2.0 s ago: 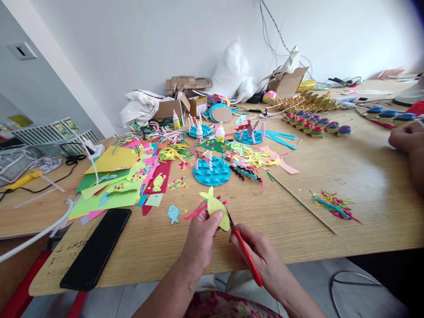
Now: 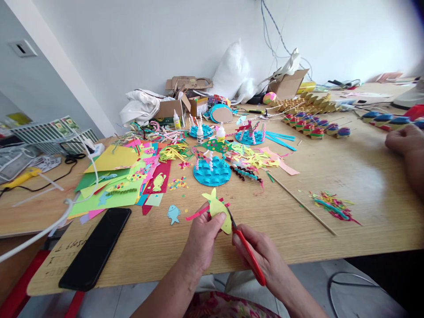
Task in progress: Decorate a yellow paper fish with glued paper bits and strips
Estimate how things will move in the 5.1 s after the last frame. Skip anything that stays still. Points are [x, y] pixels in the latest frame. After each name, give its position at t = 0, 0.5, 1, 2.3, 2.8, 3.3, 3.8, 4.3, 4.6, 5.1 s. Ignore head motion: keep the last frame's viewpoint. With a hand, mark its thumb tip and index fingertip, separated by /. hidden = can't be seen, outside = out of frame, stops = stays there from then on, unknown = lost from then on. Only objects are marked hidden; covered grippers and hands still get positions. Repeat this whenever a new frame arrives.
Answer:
yellow paper fish: [219, 212] [218, 211] [220, 213] [218, 217] [220, 219] [220, 220] [220, 221] [219, 222] [221, 224] [221, 225]
red-handled scissors: [246, 247] [248, 250] [248, 252] [249, 252] [249, 253] stops
left hand: [228, 212]/[226, 208] [227, 212]/[225, 207] [227, 214]/[225, 208] [226, 215]/[225, 213] [226, 217]/[226, 216] [227, 219]/[228, 218] [228, 220]/[228, 219] [223, 216]/[222, 217] [225, 218]/[222, 223] [223, 219]/[223, 223]
right hand: [230, 235]/[241, 253] [233, 237]/[241, 257] [232, 239]/[242, 257] [233, 237]/[243, 257] [233, 240]/[243, 259] [233, 240]/[244, 259] [234, 241]/[247, 262] stops

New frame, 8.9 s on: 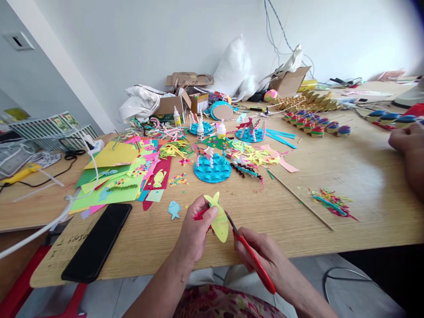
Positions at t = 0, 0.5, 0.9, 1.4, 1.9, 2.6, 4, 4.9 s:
yellow paper fish: [218, 218] [220, 221] [221, 222] [216, 227] [211, 231] [212, 235] [213, 230] [228, 224]
red-handled scissors: [250, 254] [251, 254] [251, 252] [262, 252] [279, 248] [277, 250] [275, 248] [259, 209]
red paper strip: [199, 216] [202, 221] [202, 219] [197, 218] [205, 208] [209, 211] [207, 208] [222, 228]
left hand: [220, 208]/[217, 212] [221, 210]/[219, 215] [222, 211]/[220, 214] [222, 214]/[222, 220] [225, 225]/[225, 226] [226, 232]/[226, 233] [226, 223]/[225, 225] [232, 213]/[228, 221]
right hand: [235, 238]/[247, 260] [234, 239]/[247, 260] [235, 238]/[249, 260] [244, 246]/[260, 264] [262, 253]/[285, 265] [260, 254]/[284, 266] [260, 251]/[280, 263] [238, 214]/[246, 207]

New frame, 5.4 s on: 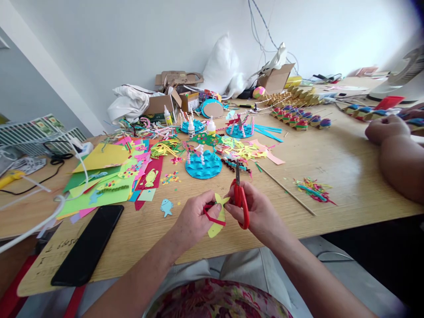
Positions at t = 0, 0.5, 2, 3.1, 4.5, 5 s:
yellow paper fish: [217, 216] [214, 215] [226, 194] [200, 197] [206, 198] [207, 199]
red-handled scissors: [240, 198] [240, 196] [263, 191] [242, 243] stops
red paper strip: [213, 220] [206, 213] [238, 178] [218, 182] [221, 181] [222, 182]
left hand: [219, 205]/[215, 213] [218, 202]/[215, 210] [210, 200]/[210, 188] [212, 201]/[211, 204] [219, 200]/[217, 204] [220, 201]/[219, 205]
right hand: [225, 207]/[231, 198] [225, 204]/[231, 197] [243, 193]/[249, 188] [226, 231]/[237, 248] [227, 228]/[232, 246] [227, 229]/[230, 245]

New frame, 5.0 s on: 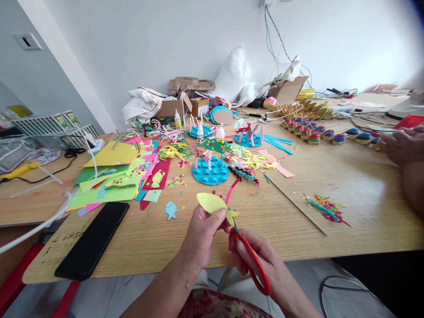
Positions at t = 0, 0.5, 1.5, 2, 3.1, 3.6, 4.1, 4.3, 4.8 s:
yellow paper fish: [215, 206] [216, 206] [217, 209] [219, 210] [222, 210] [222, 211] [222, 211] [221, 208] [221, 203]
red paper strip: [231, 190] [232, 190] [234, 195] [237, 192] [239, 197] [237, 196] [239, 217] stops
left hand: [227, 210]/[226, 214] [230, 211]/[227, 215] [230, 214]/[228, 217] [231, 215]/[231, 218] [231, 216]/[229, 218] [234, 216]/[232, 218] [232, 216]/[231, 218] [231, 215]/[228, 216] [227, 215]/[227, 209]
right hand: [234, 239]/[235, 256] [235, 239]/[239, 259] [235, 238]/[240, 258] [236, 239]/[240, 260] [236, 239]/[241, 258] [237, 239]/[243, 258] stops

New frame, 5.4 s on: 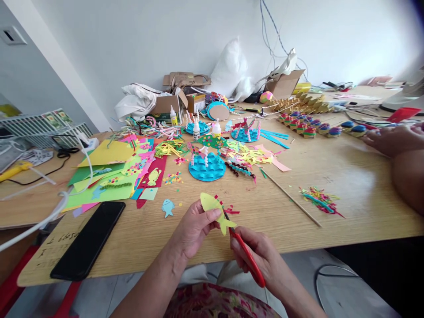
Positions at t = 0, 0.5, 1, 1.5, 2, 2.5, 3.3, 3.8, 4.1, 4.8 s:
yellow paper fish: [214, 209] [212, 206] [213, 208] [213, 208] [213, 208] [216, 213] [216, 215] [214, 215] [214, 216] [215, 220]
left hand: [222, 211]/[218, 210] [222, 207]/[219, 210] [224, 207]/[220, 210] [222, 208]/[219, 210] [222, 209]/[218, 211] [225, 213]/[221, 215] [227, 217]/[222, 220] [225, 214]/[221, 221] [221, 213]/[219, 220] [223, 218]/[221, 224]

